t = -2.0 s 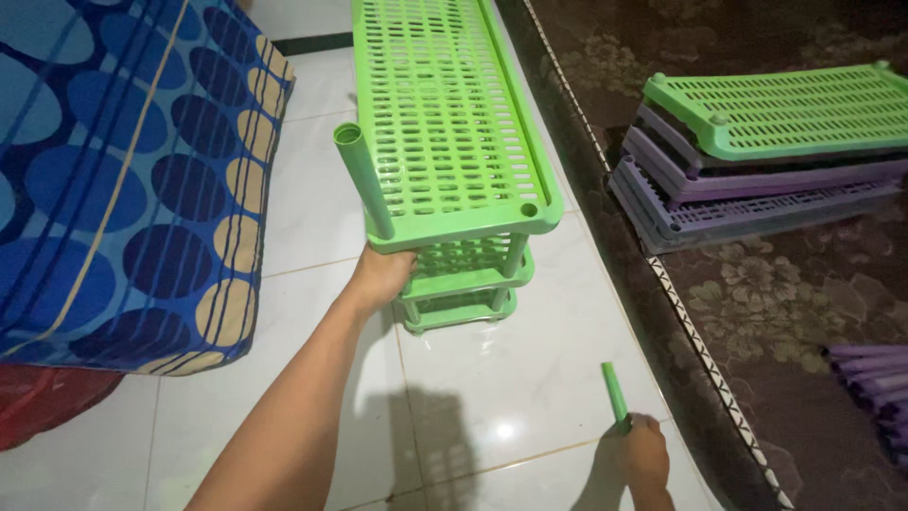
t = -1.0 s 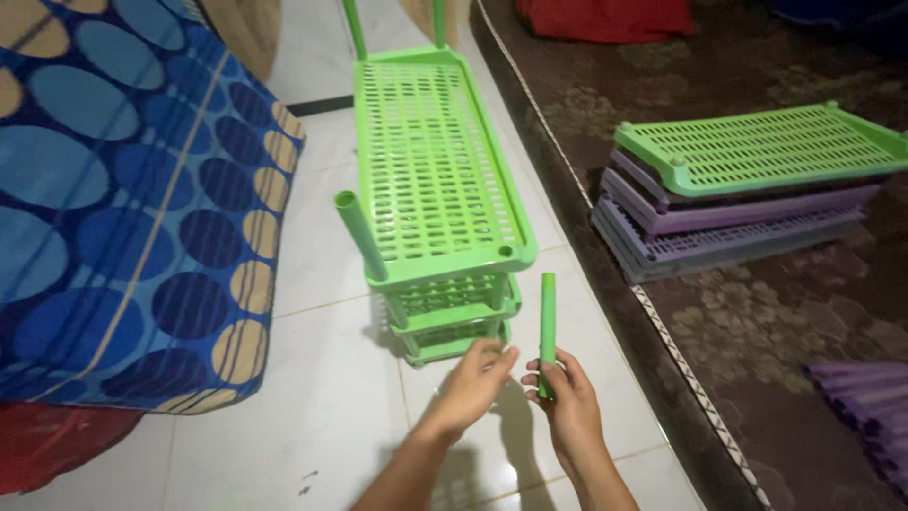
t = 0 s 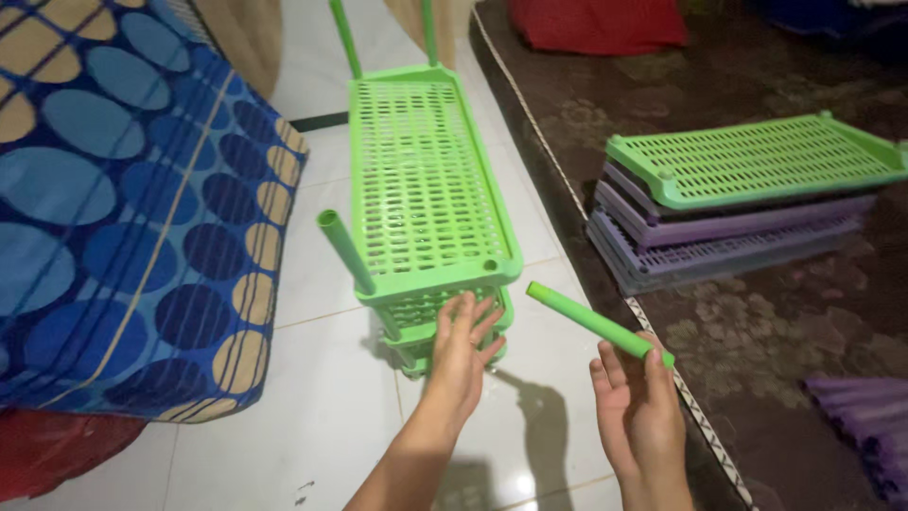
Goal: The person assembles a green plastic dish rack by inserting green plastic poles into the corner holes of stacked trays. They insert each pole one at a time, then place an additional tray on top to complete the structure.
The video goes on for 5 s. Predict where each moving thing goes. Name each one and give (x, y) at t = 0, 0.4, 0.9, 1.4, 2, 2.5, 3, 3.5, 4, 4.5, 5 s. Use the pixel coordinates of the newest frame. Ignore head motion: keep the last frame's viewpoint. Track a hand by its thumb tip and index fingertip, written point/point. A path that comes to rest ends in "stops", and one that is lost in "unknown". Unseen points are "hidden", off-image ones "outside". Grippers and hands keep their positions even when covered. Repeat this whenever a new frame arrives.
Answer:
green plastic pole: (599, 324) (535, 261) (452, 263) (381, 251) (374, 257) (371, 261) (374, 267) (361, 266) (374, 277) (377, 292) (389, 268)
green tiered plastic rack: (426, 206) (399, 210) (392, 216) (373, 211) (387, 205) (388, 203) (387, 202) (389, 202) (386, 202) (392, 201) (396, 196)
left hand: (469, 301)/(464, 295) (421, 288)/(431, 292) (355, 293)/(376, 299) (344, 308)/(340, 328) (362, 271)/(369, 278) (365, 274)/(366, 271) (363, 272)/(364, 270) (367, 266)/(366, 269) (370, 267)/(367, 270) stops
right hand: (658, 350)/(641, 334) (598, 279)/(581, 261) (507, 246)/(498, 237) (387, 166)/(381, 199) (376, 172)/(375, 215) (360, 194)/(356, 224) (366, 192)/(379, 227) (375, 185)/(352, 206) (345, 188)/(382, 223) (362, 173)/(363, 217) (363, 199)/(379, 233)

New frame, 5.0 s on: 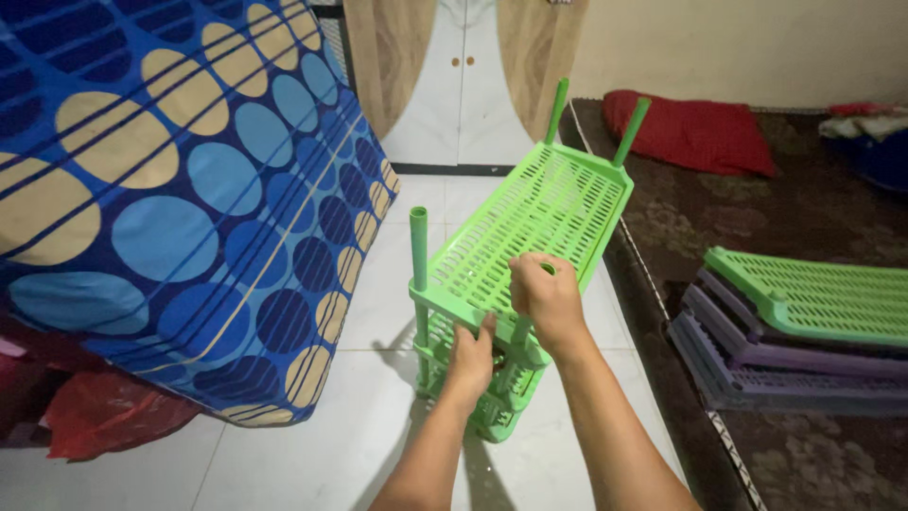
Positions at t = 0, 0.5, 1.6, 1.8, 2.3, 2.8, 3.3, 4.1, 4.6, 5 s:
green plastic pole: (526, 319) (525, 307) (523, 311) (527, 315) (542, 303) (530, 308) (545, 295) (535, 308) (539, 290) (533, 283)
right hand: (516, 258)/(525, 288) (502, 256)/(513, 272) (500, 263)/(509, 274) (507, 264)/(528, 283) (531, 243)/(517, 264) (504, 265)/(524, 278) (529, 244)/(520, 271) (511, 281)/(528, 299) (520, 262)/(516, 282) (497, 279)/(521, 295)

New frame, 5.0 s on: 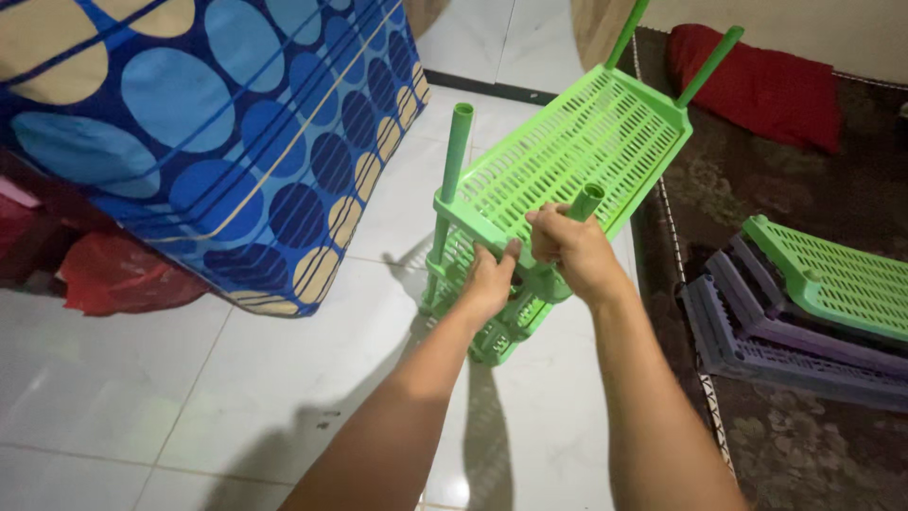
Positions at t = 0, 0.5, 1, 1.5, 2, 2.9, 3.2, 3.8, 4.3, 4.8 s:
green plastic pole: (573, 221) (592, 246) (564, 270) (549, 244) (547, 264) (554, 253) (528, 235) (516, 253) (447, 216) (474, 212)
right hand: (534, 210)/(556, 232) (565, 196)/(558, 225) (555, 198)/(569, 223) (576, 181)/(571, 216) (551, 204)/(572, 229) (556, 196)/(559, 217) (552, 202)/(568, 224) (577, 188)/(568, 210) (564, 197)/(589, 217) (584, 184)/(569, 202)

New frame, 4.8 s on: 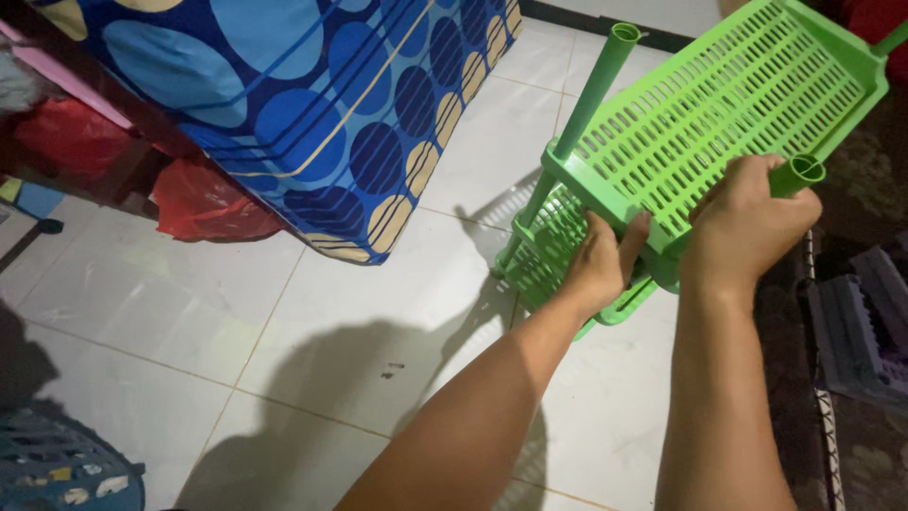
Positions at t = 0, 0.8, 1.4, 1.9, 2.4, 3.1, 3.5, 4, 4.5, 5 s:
green plastic pole: (752, 203) (762, 180) outside stops
green tiered plastic rack: (695, 142) (697, 138) (695, 130) (705, 199) (675, 193) (670, 159) (667, 158) (657, 154) (667, 163) (667, 163)
left hand: (649, 213)/(612, 207) (635, 203)/(602, 198) (620, 180)/(591, 172) (554, 162)/(552, 169) (499, 202)/(479, 179) (506, 130)/(490, 105) (500, 110)/(485, 82) (496, 101)/(472, 77) (501, 138)/(446, 113) (532, 44)/(484, 7)
right hand: (760, 153)/(734, 173) (726, 142)/(701, 166) (702, 241)/(728, 231) (729, 233)/(728, 242) (718, 228)/(729, 239) (808, 231)/(827, 259) (869, 220)/outside (843, 224)/(881, 212) (828, 229)/(826, 247) (877, 125)/(806, 127)

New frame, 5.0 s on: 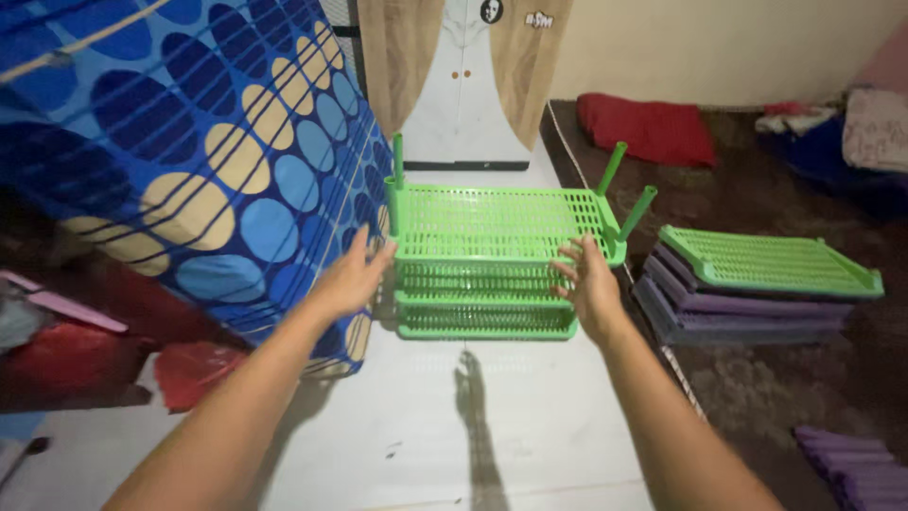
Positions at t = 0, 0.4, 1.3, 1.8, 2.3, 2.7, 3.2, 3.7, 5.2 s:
left hand: (391, 246)/(359, 225) (349, 227)/(325, 202) outside/(793, 360) outside unknown
right hand: (591, 239)/(571, 239) (627, 220)/(598, 214) outside unknown

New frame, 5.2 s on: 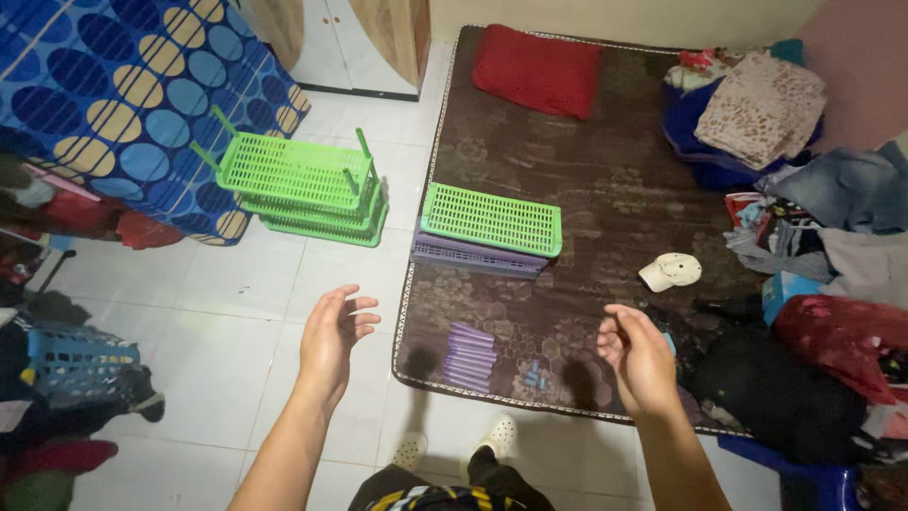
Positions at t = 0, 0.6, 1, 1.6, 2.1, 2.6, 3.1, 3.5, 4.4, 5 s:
green slotted plastic tray: (491, 220) (491, 220) (491, 220) (491, 220) (491, 220) (491, 220) (491, 220) (484, 252) (473, 232) (442, 202)
left hand: (338, 293)/(358, 288) (393, 278)/(408, 273) (393, 252)/(411, 249) (308, 228)/(329, 227) (353, 252)/(363, 254) (406, 271)/(404, 273) (416, 270)/(395, 268) (413, 259)/(395, 251) (388, 244)/(381, 235) (317, 222)/(314, 209)
right hand: (626, 316)/(611, 310) (650, 309)/(635, 303) (660, 320)/(644, 315) (532, 308)/(522, 304) (540, 305)/(533, 305) (543, 312)/(545, 315) (571, 298)/(581, 297) (568, 286)/(592, 278) (590, 280)/(590, 292) (583, 231)/(574, 232)

